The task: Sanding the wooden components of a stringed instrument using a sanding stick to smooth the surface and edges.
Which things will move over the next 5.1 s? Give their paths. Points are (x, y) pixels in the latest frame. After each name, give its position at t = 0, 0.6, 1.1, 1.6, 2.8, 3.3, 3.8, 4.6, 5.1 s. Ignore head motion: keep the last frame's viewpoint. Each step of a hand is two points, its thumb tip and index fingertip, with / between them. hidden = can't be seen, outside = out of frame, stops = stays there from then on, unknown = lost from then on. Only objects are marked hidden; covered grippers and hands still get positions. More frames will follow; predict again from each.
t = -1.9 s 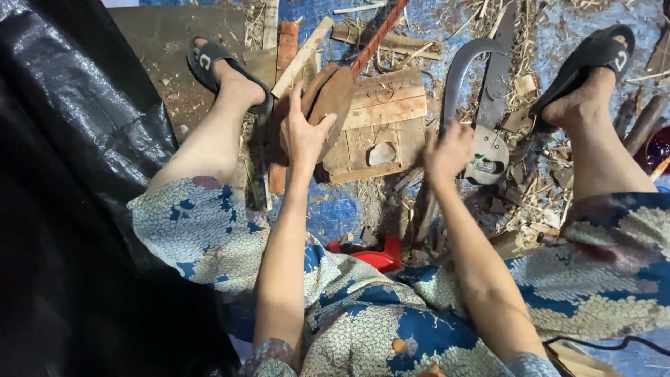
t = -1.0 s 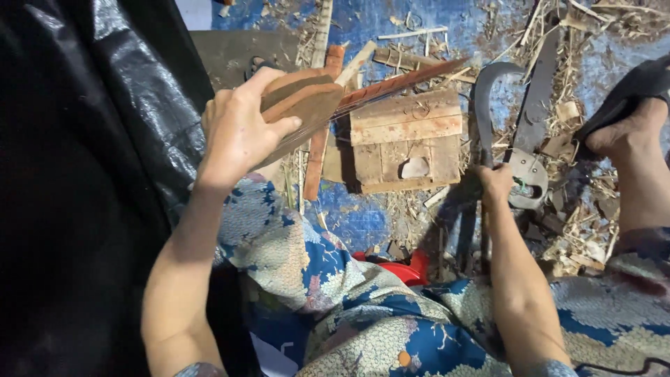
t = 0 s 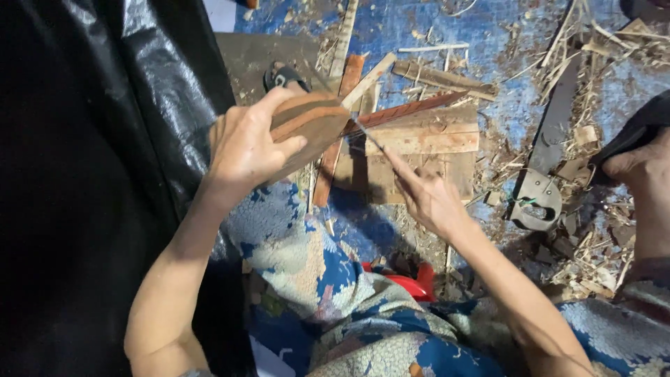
wooden stringed instrument with oval body and long neck: (317, 124) (312, 120) (324, 120) (392, 115) (403, 109) (399, 115) (395, 115) (403, 110) (400, 116)
curved billhook knife with long wooden handle: (387, 153) (388, 164) (398, 150) (457, 122) (458, 127) (447, 141) (443, 138) (456, 128) (451, 140)
left hand: (297, 142)/(299, 102) (295, 139)/(292, 105) (305, 140)/(305, 104) (374, 131)/(372, 101) (394, 119)/(389, 106) stops
right hand: (395, 182)/(384, 151) (395, 185)/(382, 158) (409, 175)/(396, 147) (456, 147)/(455, 113) (456, 147)/(448, 118) (444, 162)/(439, 131) (448, 156)/(436, 126) (456, 155)/(447, 124) (457, 158)/(442, 131)

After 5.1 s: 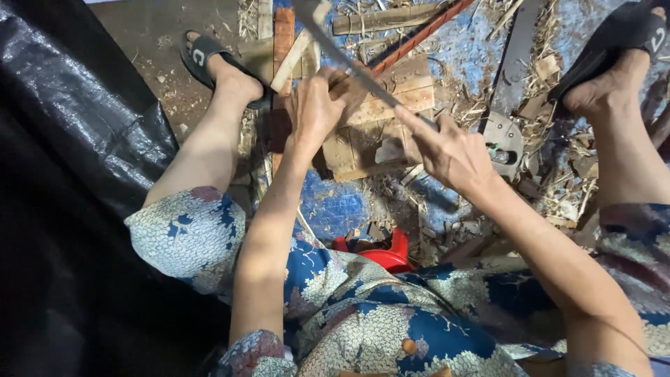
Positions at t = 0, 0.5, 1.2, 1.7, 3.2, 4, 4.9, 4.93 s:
wooden stringed instrument with oval body and long neck: (351, 91) (349, 88) (347, 90) (353, 85) (348, 89) (336, 88) (353, 88) (350, 87)
curved billhook knife with long wooden handle: (406, 112) (405, 107) (398, 107) (408, 95) (422, 88) (413, 97) (430, 82) (429, 87)
right hand: (415, 131)/(395, 103) (416, 126)/(397, 96) (399, 132)/(388, 99) (415, 124)/(400, 90) (417, 104)/(417, 87) (416, 108)/(407, 91) (429, 98)/(422, 78) (431, 97)/(423, 79)

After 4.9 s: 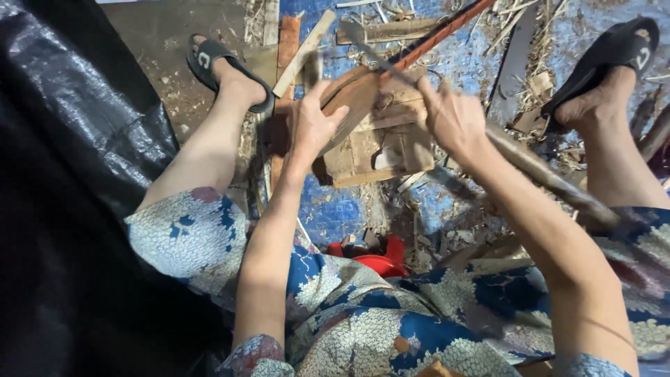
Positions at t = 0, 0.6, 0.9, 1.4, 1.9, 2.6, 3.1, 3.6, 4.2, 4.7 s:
wooden stringed instrument with oval body and long neck: (356, 92) (350, 95) (347, 98) (343, 95) (347, 93) (352, 94) (357, 85) (351, 95) (355, 88) (342, 94)
curved billhook knife with long wooden handle: (432, 94) (416, 97) (416, 103) (423, 111) (420, 112) (415, 102) (410, 111) (414, 103) (398, 117) (414, 111)
left hand: (344, 109)/(337, 88) (348, 106)/(342, 87) (347, 105)/(337, 85) (341, 112)/(324, 87) (343, 102)/(331, 70) (347, 105)/(335, 86) (346, 104)/(336, 90) (348, 106)/(334, 87) (346, 105)/(336, 89) (339, 107)/(327, 86)
right hand: (434, 105)/(427, 87) (417, 111)/(410, 96) (417, 111)/(414, 98) (422, 113)/(423, 99) (418, 114)/(422, 93) (412, 106)/(417, 101) (408, 117)/(402, 107) (420, 108)/(413, 99) (398, 111)/(397, 102) (404, 123)/(407, 109)

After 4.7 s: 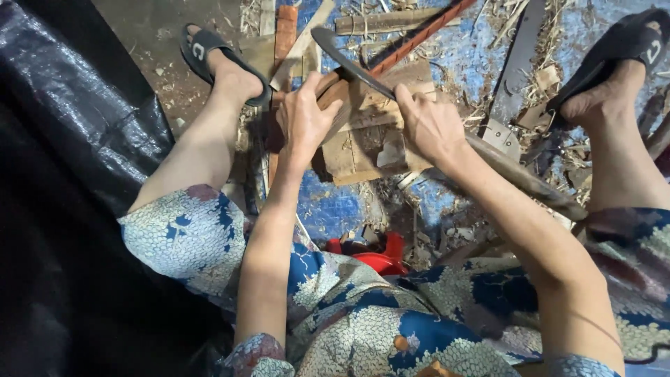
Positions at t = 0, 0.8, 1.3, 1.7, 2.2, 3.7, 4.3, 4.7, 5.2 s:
curved billhook knife with long wooden handle: (414, 107) (400, 102) (408, 104) (431, 93) (482, 144) (444, 148) stops
small pale piece of sandpaper: (390, 154) (390, 154) (390, 154) (390, 154) (390, 154) (400, 80) (395, 62) (368, 67) (360, 65)
left hand: (337, 102)/(325, 81) (338, 102)/(326, 80) (337, 100)/(324, 79) (336, 103)/(325, 77) (337, 103)/(320, 67) (338, 103)/(322, 61) (343, 104)/(322, 64) (343, 103)/(325, 70) (344, 103)/(329, 78)
right hand: (404, 119)/(407, 105) (398, 109)/(391, 96) (405, 115)/(400, 96) (425, 72)/(415, 60) (480, 147)/(502, 118) (403, 77)/(408, 62) (398, 76)/(395, 58) (388, 59)/(384, 50) (376, 62)/(370, 48)

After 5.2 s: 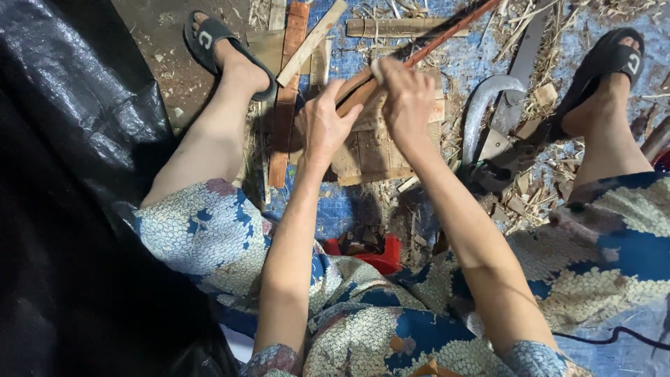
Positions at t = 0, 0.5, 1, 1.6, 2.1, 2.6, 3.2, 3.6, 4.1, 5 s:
wooden stringed instrument with oval body and long neck: (358, 91) (363, 92) (368, 95) (368, 96) (362, 97) (372, 93) (372, 91) (370, 94) (366, 103) (370, 98)
small pale piece of sandpaper: (377, 71) (374, 74) (378, 66) (376, 63) (376, 79) (406, 67) (411, 78) (407, 70) (373, 60) (381, 45)
left hand: (357, 108)/(345, 81) (360, 111)/(351, 86) (366, 113)/(358, 95) stops
right hand: (393, 69)/(389, 55) (385, 89)/(380, 59) (382, 71)/(385, 52) (383, 76)/(382, 50) (382, 86)/(380, 60) (417, 71)/(420, 67) (425, 75)/(420, 71) (403, 71)/(411, 52) (376, 44)/(386, 54) (379, 35)/(393, 39)

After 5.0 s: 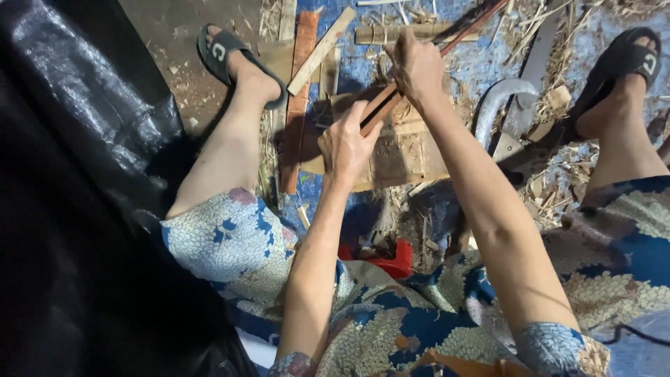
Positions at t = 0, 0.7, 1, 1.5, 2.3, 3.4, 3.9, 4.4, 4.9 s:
small pale piece of sandpaper: (390, 52) (389, 66) (389, 72) (391, 72) (394, 72) (396, 88) (383, 71) (382, 73) (388, 71)
right hand: (388, 42)/(403, 46) (384, 46)/(393, 60) (391, 46)/(395, 56) (396, 42)/(398, 43) (393, 53)/(406, 71) (392, 50)/(397, 66) (385, 58)/(401, 79) (389, 52)/(394, 79) (396, 47)/(403, 82)

